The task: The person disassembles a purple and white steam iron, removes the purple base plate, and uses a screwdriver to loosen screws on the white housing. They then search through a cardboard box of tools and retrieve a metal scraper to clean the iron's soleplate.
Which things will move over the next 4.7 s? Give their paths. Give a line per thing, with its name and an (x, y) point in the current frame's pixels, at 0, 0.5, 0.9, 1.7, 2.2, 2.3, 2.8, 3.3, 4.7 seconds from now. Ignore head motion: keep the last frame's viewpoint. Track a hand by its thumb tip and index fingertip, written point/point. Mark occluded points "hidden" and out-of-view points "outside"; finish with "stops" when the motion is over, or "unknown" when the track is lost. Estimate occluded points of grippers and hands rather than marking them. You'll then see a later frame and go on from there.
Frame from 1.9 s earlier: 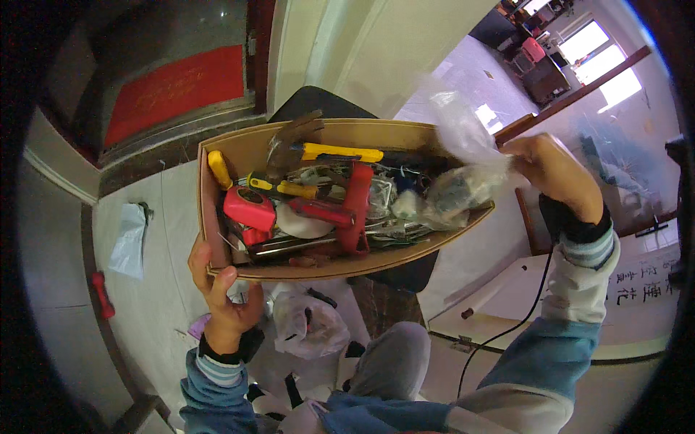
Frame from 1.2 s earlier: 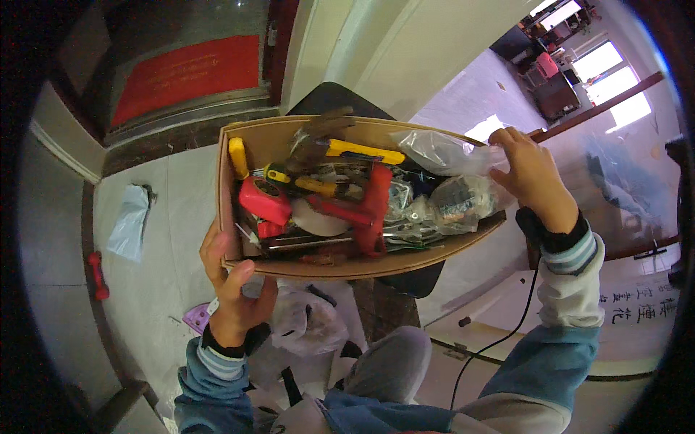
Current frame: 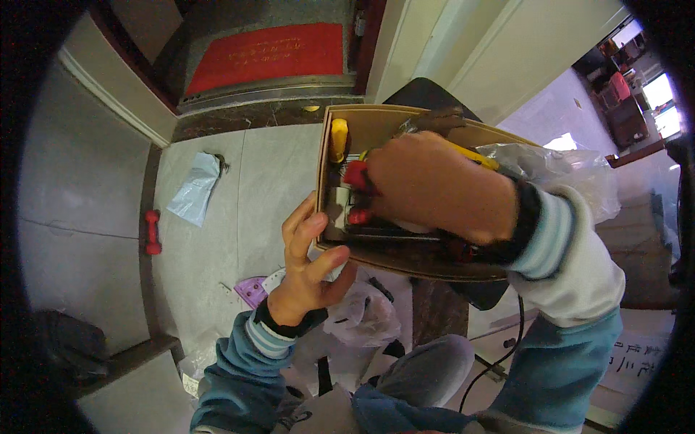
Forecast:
cardboard box of tools: (418, 195) (423, 197) (409, 201) (406, 205) (409, 200) (409, 200) (408, 201) (401, 205) (423, 217)
red tape measure: (361, 177) (506, 185) (510, 180) (515, 173) stops
round grey disc: (413, 226) (413, 226) (413, 226) (393, 204) (415, 189) (413, 193) hidden hidden (420, 208)
silver adjustable wrench: (391, 234) (391, 234) (391, 234) (391, 234) (391, 234) (391, 234) (380, 234) (400, 204) (560, 142)
left hand: (344, 256)/(346, 251) (343, 260)/(347, 248) (343, 264)/(342, 254) (346, 264)/(340, 259) (338, 269)/(342, 253) (339, 268)/(342, 255) (339, 268)/(339, 252) (342, 269)/(335, 258) (356, 275)/(363, 233)
right hand: (376, 202)/(391, 181) (510, 194)/(518, 172) (487, 192)/(480, 178) (415, 226)/(430, 218) (441, 200)/(449, 187) (433, 206)/(441, 193) (404, 240)/(396, 227) (426, 214)/(416, 198) (604, 96)/(593, 76)

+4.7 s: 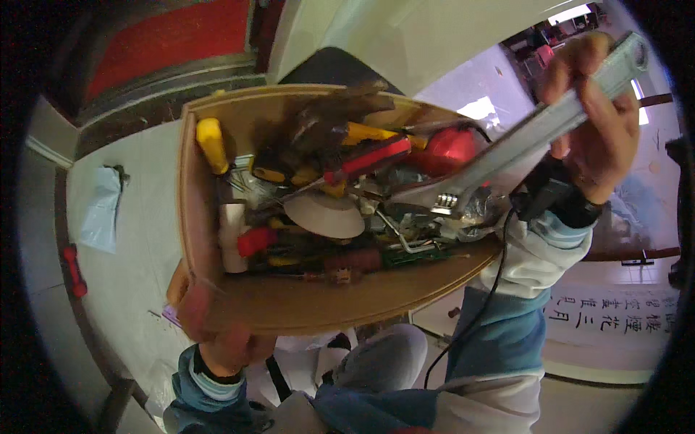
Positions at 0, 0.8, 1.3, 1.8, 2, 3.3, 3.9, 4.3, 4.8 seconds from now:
cardboard box of tools: (337, 212) (363, 136) (363, 136) (363, 136) (363, 136) hidden hidden hidden hidden
silver adjustable wrench: (527, 136) outside (172, 378) (193, 372) (195, 372) (208, 373) (186, 369) (188, 359) (189, 359)
white iron housing with wires: hidden hidden hidden (196, 326) (196, 326) (196, 326) (204, 307) (205, 308) (223, 314)
left hand: (270, 307)/(262, 270) (251, 406)/(230, 374) (175, 374)/(187, 376) (198, 372)/(208, 376) (201, 370)/(209, 375) (208, 369)/(217, 374) (182, 362)/(191, 366) (185, 350)/(193, 353) (186, 351)/(196, 352)
right hand: (594, 87)/(579, 58) outside (182, 369)/(172, 357) (186, 369)/(184, 361) (185, 365)/(183, 358) (204, 352)/(202, 344) (202, 305)/(213, 279) (208, 308)/(215, 281) (242, 307)/(239, 291)

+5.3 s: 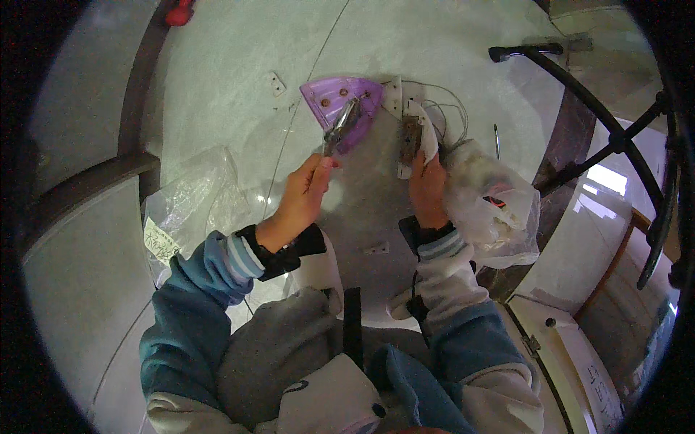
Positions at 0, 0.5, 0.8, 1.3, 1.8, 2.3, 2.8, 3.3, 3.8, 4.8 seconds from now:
silver adjustable wrench: (329, 150) (309, 140) (320, 125) (335, 122) (338, 125) (338, 129) (327, 159) stops
white iron housing with wires: (417, 139) (416, 139) (418, 137) (419, 137) (419, 137) (418, 138) (401, 158) stops
left hand: (326, 163)/(336, 163) (326, 148)/(324, 122) (343, 134)/(338, 109) (358, 132)/(355, 109) (363, 133)/(359, 111) (365, 137)/(358, 117) (353, 163)/(339, 147) stops
right hand: (417, 153)/(422, 149) (415, 155)/(424, 138) (414, 155)/(424, 137) (414, 155)/(424, 136) (414, 154)/(424, 137) (411, 157)/(423, 137) (396, 179)/(410, 154) (403, 175)/(421, 156) (370, 182)/(360, 178) (373, 155)/(364, 149)

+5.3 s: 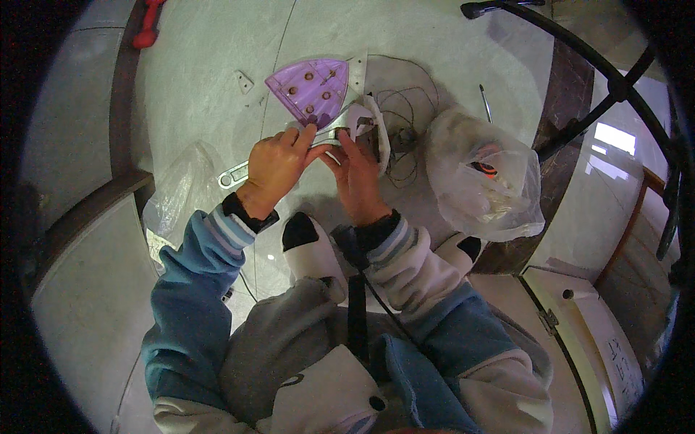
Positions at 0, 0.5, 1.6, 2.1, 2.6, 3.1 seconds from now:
right hand: (345, 135)/(340, 129) (352, 161)/(362, 157) (380, 137)/(391, 124) (386, 139)/(398, 128) (355, 163)/(343, 170) (351, 135)/(343, 135)

